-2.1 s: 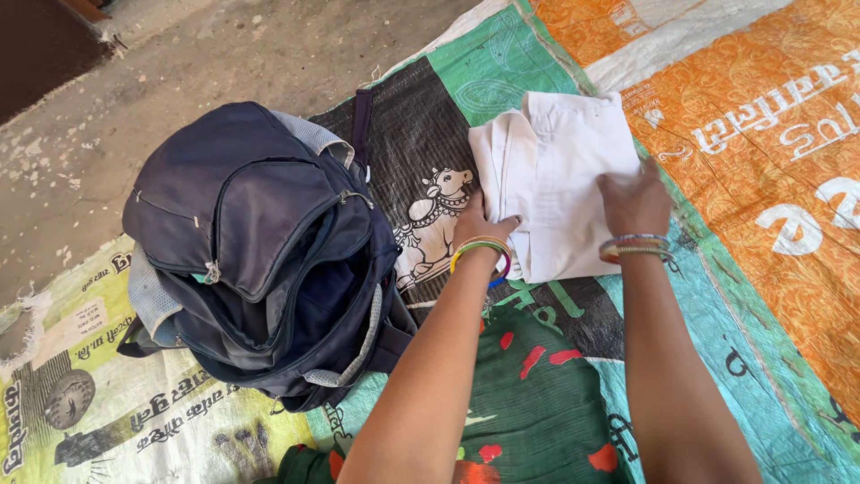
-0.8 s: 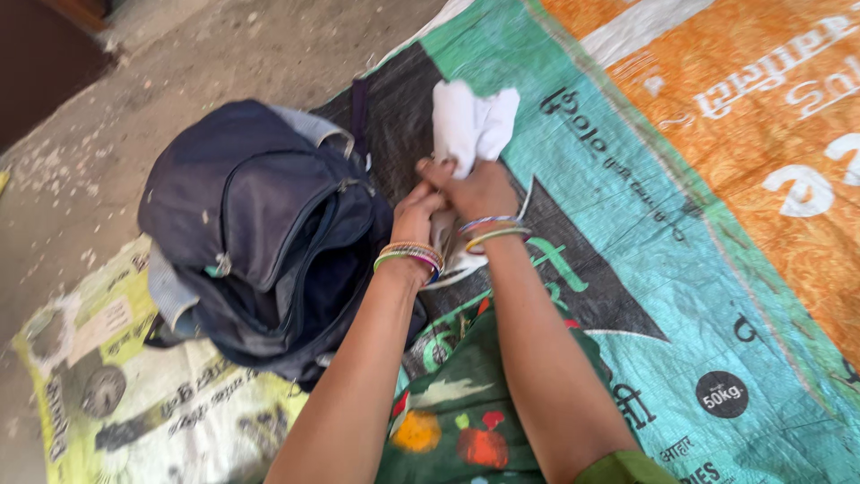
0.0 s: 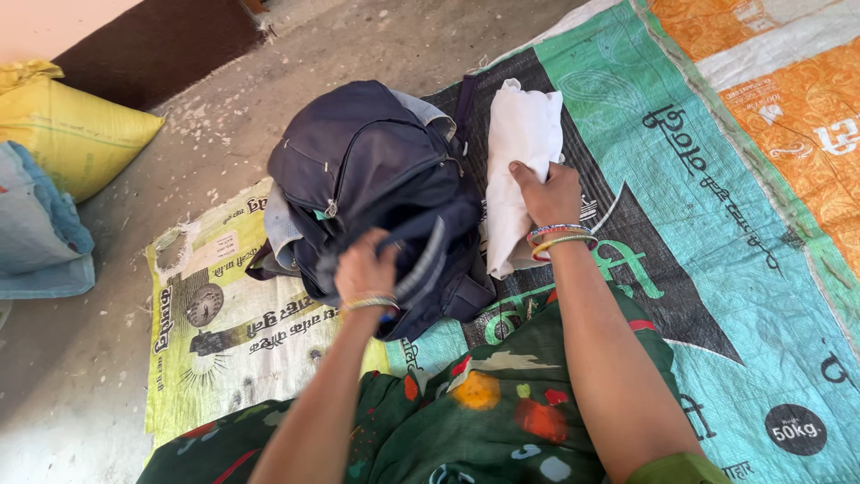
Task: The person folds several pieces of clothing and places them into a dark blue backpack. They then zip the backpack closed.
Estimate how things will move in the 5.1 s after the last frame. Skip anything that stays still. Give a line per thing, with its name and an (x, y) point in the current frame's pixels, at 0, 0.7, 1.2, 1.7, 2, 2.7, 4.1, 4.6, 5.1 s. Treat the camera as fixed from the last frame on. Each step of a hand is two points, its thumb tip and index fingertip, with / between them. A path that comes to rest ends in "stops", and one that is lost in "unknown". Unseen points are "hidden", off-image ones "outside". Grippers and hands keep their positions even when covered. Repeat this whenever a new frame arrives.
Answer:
white folded shirt: (521, 168) (456, 250) (431, 252) (417, 223) (421, 229) (425, 230) (396, 260) (415, 240) (418, 238)
dark blue backpack: (376, 204) (339, 177) (347, 187) (334, 181) (344, 187) (338, 179) (341, 194) (347, 198) (340, 201)
left hand: (399, 244)/(388, 236) (269, 133)/(267, 141) (312, 178)/(310, 189) (268, 173)/(269, 180) (276, 178)/(278, 183) (276, 180)/(277, 185) (293, 202)/(297, 205) (285, 194)/(289, 196) (310, 213)/(313, 216)
right hand: (514, 166)/(523, 174) (449, 249)/(472, 241) (385, 240)/(392, 228) (348, 266)/(360, 224) (348, 279)/(350, 249) (323, 253)/(309, 232) (390, 234)/(403, 196) (351, 286)/(348, 261) (351, 273)/(345, 251)

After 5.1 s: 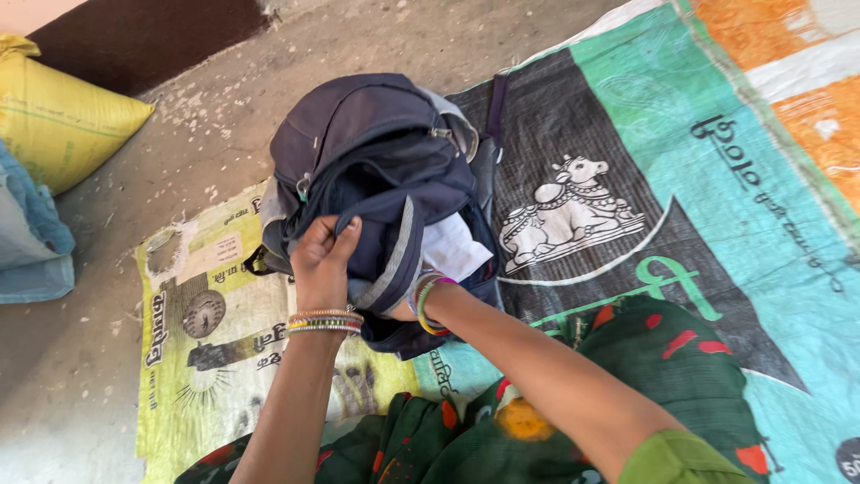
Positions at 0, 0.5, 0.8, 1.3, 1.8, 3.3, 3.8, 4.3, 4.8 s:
white folded shirt: (453, 247) (471, 252) hidden hidden hidden hidden hidden hidden hidden
dark blue backpack: (382, 208) (400, 208) (404, 204) (402, 205) (410, 205) (416, 203) (416, 204) (417, 201) (420, 199)
left hand: (355, 222)/(357, 225) (406, 263)/(405, 262) (443, 298)/(432, 278) (457, 281)/(444, 263) (404, 237)/(418, 214) (482, 211)/(476, 179) (482, 202)/(477, 188) (475, 196)/(469, 188) (467, 205)/(461, 201)
right hand: (381, 284)/(374, 260) (471, 284)/(477, 264) (489, 277)/(498, 274) (493, 229)/(506, 211) (517, 221)/(508, 187) (493, 191)/(488, 186) (486, 186)/(477, 199) (477, 199)/(479, 174) (476, 189)/(476, 174)

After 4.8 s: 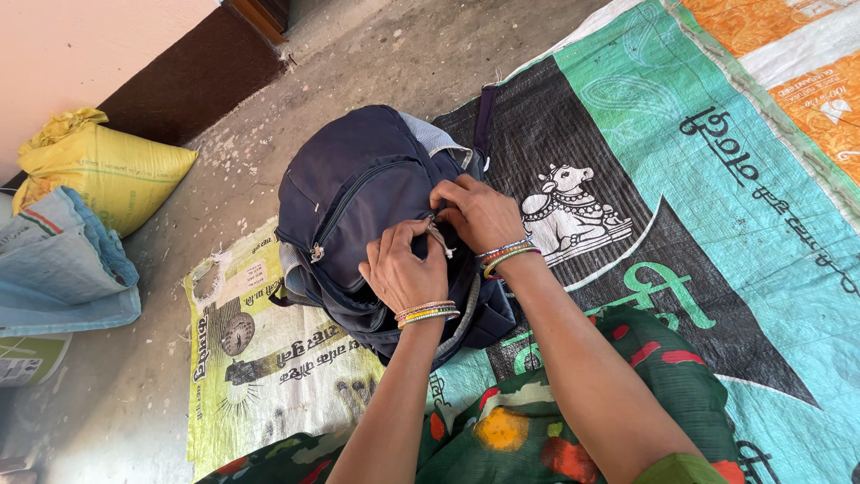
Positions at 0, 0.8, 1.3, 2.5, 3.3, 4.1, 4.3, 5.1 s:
dark blue backpack: (387, 231) (388, 233) (387, 235) (380, 237) (379, 241) (370, 243) (372, 242) (360, 248)
left hand: (431, 233)/(424, 230) (418, 245)/(410, 246) (418, 246)/(408, 247) (402, 260)/(396, 265) (372, 271)/(370, 281) (324, 302)/(318, 309) (328, 304)/(318, 297) (384, 330)/(362, 283)
right hand: (443, 214)/(440, 201) (437, 223)/(434, 203) (433, 227)/(430, 213) (427, 235)/(416, 222) (423, 231)/(421, 220) (432, 226)/(432, 213) (434, 232)/(432, 216) (437, 289)/(405, 258)

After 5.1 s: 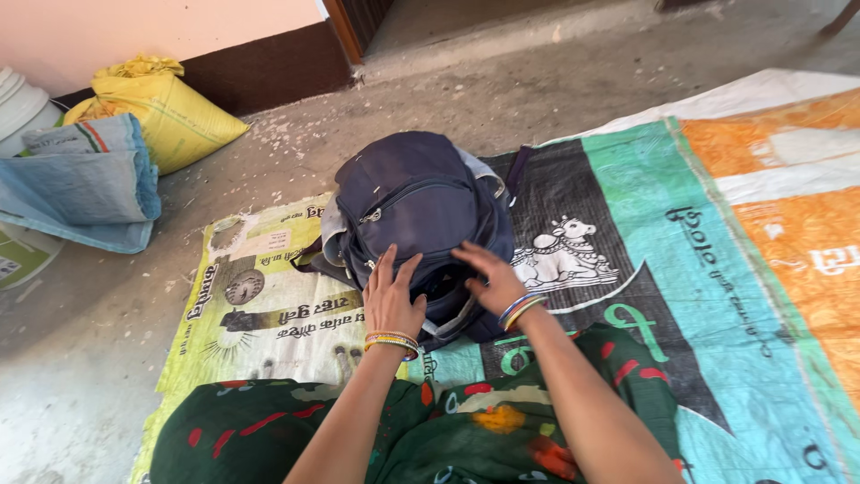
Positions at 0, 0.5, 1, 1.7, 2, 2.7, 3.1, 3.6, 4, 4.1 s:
dark blue backpack: (422, 231) (418, 233) (422, 238) (435, 236) (429, 232) (428, 241) (434, 235) (437, 234) stops
left hand: (420, 302)/(416, 258) (408, 322)/(412, 284) (424, 307)/(436, 287) (448, 311)/(451, 268) (444, 315)/(454, 270) (453, 306)/(463, 270) (454, 321)/(463, 290) (449, 323)/(453, 289) (453, 315)/(463, 283) (455, 317)/(462, 283)
right hand: (468, 285)/(453, 252) (497, 273)/(500, 251) (499, 264)/(486, 254) (460, 296)/(464, 267) (453, 322)/(460, 275) (465, 315)/(468, 281) (474, 325)/(475, 284) (481, 316)/(479, 275) stops

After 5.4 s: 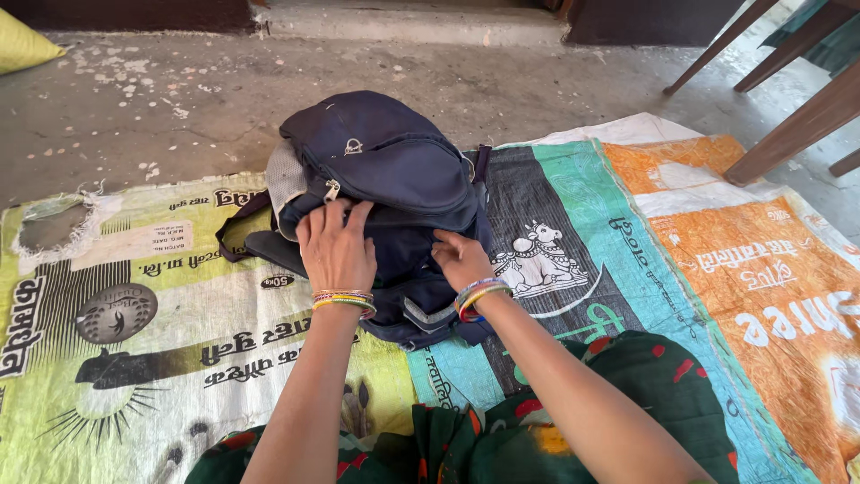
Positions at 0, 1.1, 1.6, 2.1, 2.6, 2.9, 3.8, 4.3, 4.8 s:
left hand: (366, 241)/(366, 201) (301, 244)/(295, 220) (305, 250)/(294, 218) (297, 241)/(293, 234) (299, 248)/(295, 246) (301, 250)/(302, 249) (312, 244)/(313, 233) (324, 254)/(328, 244) (325, 253)/(330, 244)
right hand: (437, 252)/(437, 234) (379, 238)/(378, 225) (386, 265)/(372, 251) (341, 259)/(312, 238) (312, 264)/(316, 237) (309, 251)/(310, 237) (350, 268)/(349, 262) (336, 259)/(346, 254) (339, 258)/(348, 251)

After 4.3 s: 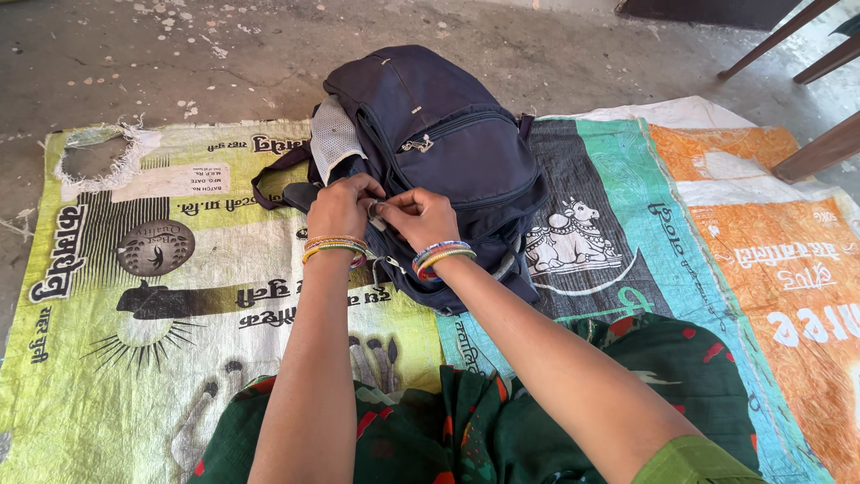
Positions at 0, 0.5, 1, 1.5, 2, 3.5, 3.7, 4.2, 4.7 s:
dark blue backpack: (430, 175) (428, 179) (430, 176) (430, 175) (429, 177) (446, 163) (444, 169) (452, 179) (453, 165)
left hand: (371, 203)/(377, 192) (372, 201)/(378, 193) (374, 203)/(380, 192) (376, 199)/(380, 190) (376, 201)/(382, 191) (387, 184)/(392, 179) (405, 206)/(410, 193) (408, 210)/(407, 202) (434, 215)/(428, 206)
right hand: (383, 209)/(391, 206) (384, 209)/(393, 204) (380, 233)/(393, 198) (384, 219)/(391, 199) (393, 203)/(404, 202) (421, 213)/(426, 222) (424, 215)/(430, 225) (445, 229)/(455, 235) (459, 232)/(470, 233)

